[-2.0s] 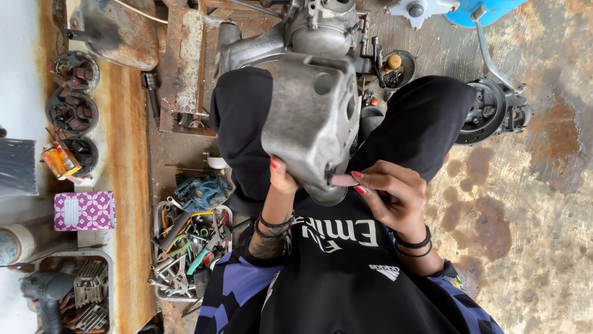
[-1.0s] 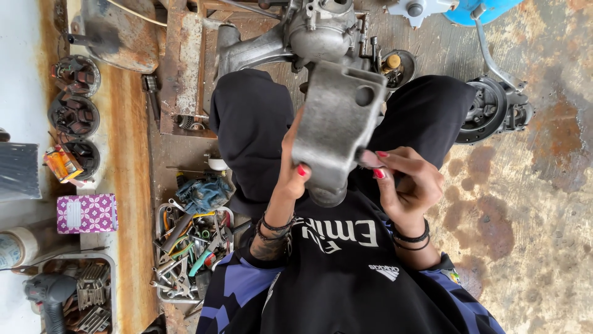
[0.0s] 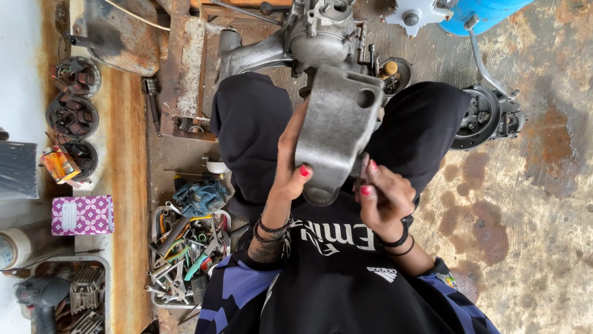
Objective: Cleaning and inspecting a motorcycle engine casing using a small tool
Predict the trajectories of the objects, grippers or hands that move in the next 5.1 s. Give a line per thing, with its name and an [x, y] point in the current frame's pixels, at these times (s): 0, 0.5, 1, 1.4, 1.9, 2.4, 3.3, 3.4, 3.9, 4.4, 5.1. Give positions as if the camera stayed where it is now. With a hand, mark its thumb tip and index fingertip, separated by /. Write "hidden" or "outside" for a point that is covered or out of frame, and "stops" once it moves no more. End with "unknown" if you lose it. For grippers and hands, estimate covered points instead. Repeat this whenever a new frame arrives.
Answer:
gray metal engine casing: [336, 130] [336, 133] [333, 133] [333, 137] [340, 142] [342, 144] [334, 145] [336, 146] [315, 134] [307, 134] [330, 138]
small pink-handled brush: [364, 170] [364, 170] [367, 160] [363, 170] [371, 172] [375, 170] [357, 181] [367, 163] [340, 186] [340, 179] [364, 167]
left hand: [304, 174]/[310, 100] [313, 170]/[309, 105] [302, 176]/[303, 107] [297, 188]/[304, 106] [303, 198]/[312, 103] [307, 197]/[315, 103] [304, 178]/[301, 121] [304, 176]/[303, 121] [289, 162]/[291, 130] [285, 169]/[296, 135] [297, 161]/[299, 132]
right hand: [365, 184]/[365, 163] [362, 181]/[366, 166] [364, 171]/[373, 155] [362, 182]/[370, 163] [368, 185]/[377, 165] [375, 185]/[382, 163] [357, 190]/[362, 173] [371, 176]/[376, 154] [340, 195]/[339, 177] [342, 186]/[344, 168] [365, 177]/[369, 159]

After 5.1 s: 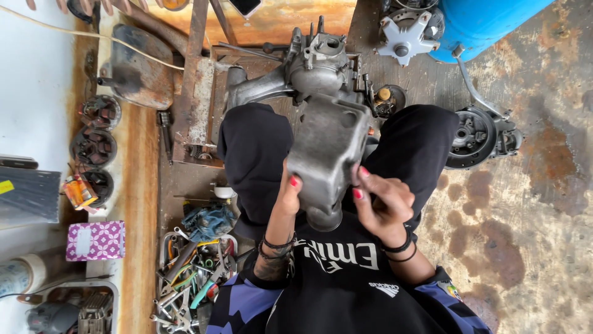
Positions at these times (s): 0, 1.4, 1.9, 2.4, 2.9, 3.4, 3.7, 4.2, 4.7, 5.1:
gray metal engine casing: [327, 156] [317, 156] [320, 155] [308, 156] [299, 161] [304, 161] [304, 164] [302, 162] [322, 175] [318, 177]
small pink-handled brush: [356, 177] [338, 195] [337, 197] [331, 194] [348, 175] [344, 191] [357, 173] [343, 194] [375, 172] [372, 174]
left hand: [297, 178]/[299, 151] [295, 174]/[296, 148] [285, 183]/[284, 158] [290, 176]/[291, 149] [251, 168]/[273, 143] [257, 175]/[297, 145] [255, 178]/[297, 148] [256, 176]/[300, 148] [262, 174]/[297, 155] [271, 186]/[301, 170]
right hand: [358, 187]/[360, 170] [338, 202]/[339, 183] [337, 204]/[338, 187] [333, 202]/[329, 186] [350, 185]/[347, 169] [342, 202]/[340, 187] [362, 184]/[363, 164] [342, 204]/[341, 186] [379, 185]/[384, 164] [377, 187]/[380, 169]

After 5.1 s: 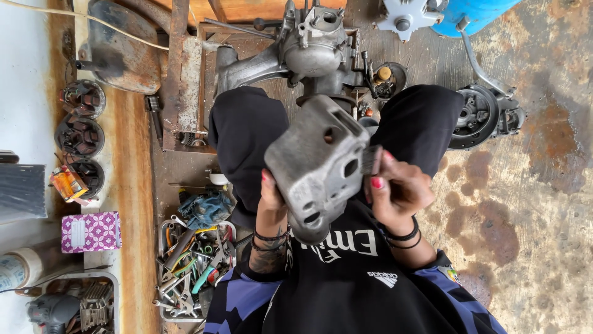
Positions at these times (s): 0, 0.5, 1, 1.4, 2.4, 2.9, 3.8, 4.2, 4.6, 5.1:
gray metal engine casing: [317, 164] [312, 164] [306, 156] [318, 152] [314, 148] [306, 149] [325, 153] [313, 159] [306, 153] [308, 151]
small pink-handled brush: [375, 162] [367, 173] [354, 178] [361, 167] [365, 163] [346, 181] [375, 158] [369, 148] [350, 163] [344, 171]
left hand: [267, 174]/[298, 156] [273, 173]/[297, 161] [264, 161]/[294, 143] [277, 175]/[293, 154] [266, 168]/[293, 147] [255, 157]/[305, 131] [278, 183]/[295, 157] [267, 159]/[295, 138] [266, 153]/[295, 131] [261, 155]/[291, 135]
right hand: [381, 176]/[384, 157] [375, 182]/[376, 166] [361, 188]/[362, 171] [363, 178]/[365, 159] [368, 173]/[365, 158] [349, 184]/[346, 172] [383, 164]/[383, 148] [374, 159]/[372, 145] [358, 167]/[354, 156] [349, 177]/[345, 167]

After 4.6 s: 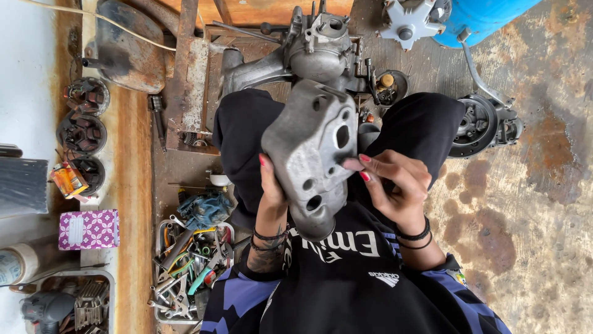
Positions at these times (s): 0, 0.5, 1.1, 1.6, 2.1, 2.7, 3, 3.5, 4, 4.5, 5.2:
gray metal engine casing: [310, 155] [312, 154] [320, 157] [371, 161] [376, 164] [376, 165] [347, 155] [322, 163] [330, 111] [342, 50] [337, 52]
small pink-handled brush: [355, 165] [349, 173] [366, 160] hidden hidden hidden [400, 194] [400, 184] [411, 80] outside outside
left hand: [271, 154]/[300, 133] [265, 156]/[295, 138] [279, 158]/[298, 142] [399, 199]/[388, 138] [400, 201]/[394, 132] [402, 210]/[388, 140] [317, 193]/[331, 143] [265, 140]/[294, 126] [275, 77]/[334, 62] [299, 11]/[343, 3] [292, 23]/[342, 4]
right hand: [363, 170]/[359, 158] [354, 179]/[349, 169] [370, 167]/[367, 154] [400, 166]/[386, 142] [409, 163]/[399, 143] [430, 168]/[423, 148] [385, 200]/[385, 150] [399, 193]/[404, 145] [415, 83]/[412, 73] outside [354, 13]/[383, 2]

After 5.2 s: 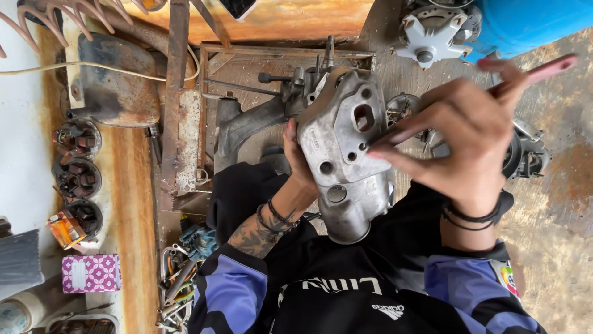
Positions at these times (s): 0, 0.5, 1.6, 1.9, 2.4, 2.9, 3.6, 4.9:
gray metal engine casing: [344, 150] [342, 151] [357, 148] [357, 150] [354, 153] [358, 152] [355, 145] [358, 153]
small pink-handled brush: [454, 108] [443, 123] [431, 147] [430, 150] [454, 132] [447, 147] [427, 159] [432, 165]
left hand: [291, 121]/[351, 88] [292, 124]/[342, 100] [307, 132]/[334, 126] [306, 131]/[335, 124] [302, 140]/[343, 121] [313, 158]/[354, 136] [319, 159]/[336, 102] [321, 160]/[347, 115]
right hand: [364, 152]/[401, 134] [366, 161]/[403, 145] [355, 181]/[387, 164] [352, 192]/[384, 169] [384, 166]/[425, 138] [440, 156]/[452, 148] [424, 153]/[428, 149] [443, 162]/[438, 155]

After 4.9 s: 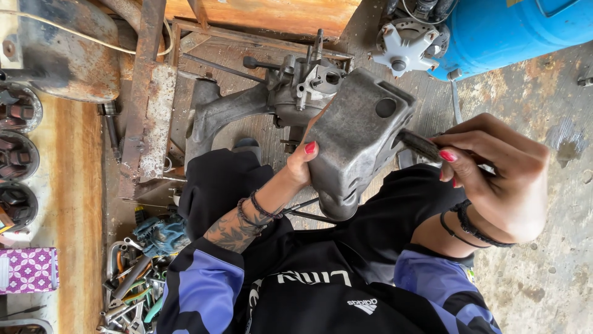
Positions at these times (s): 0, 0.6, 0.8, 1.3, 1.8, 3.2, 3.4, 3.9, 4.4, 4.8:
gray metal engine casing: [354, 141] [355, 143] [352, 143] [347, 143] [346, 144] [350, 145] [347, 145] [346, 144] [343, 144] [336, 142]
small pink-handled brush: [435, 152] [433, 134] [416, 144] [429, 139] [407, 150] [400, 157] [406, 149] [428, 130] [428, 129] [409, 152]
left hand: [318, 145]/[344, 102] [312, 141]/[340, 131] [306, 141]/[334, 128] [300, 139]/[335, 122] [299, 137]/[345, 114] [301, 144]/[353, 116] [299, 138]/[350, 111] [297, 138]/[352, 105] [294, 138]/[349, 103] [284, 131]/[346, 102]
right hand: [448, 149]/[441, 143] [442, 135]/[446, 129] [423, 146]/[432, 139] [430, 141]/[437, 135] [415, 152]/[418, 147] [412, 160]/[415, 153] [420, 149]/[419, 143] [439, 136]/[442, 129] [435, 132]/[438, 129] [413, 163]/[417, 150]

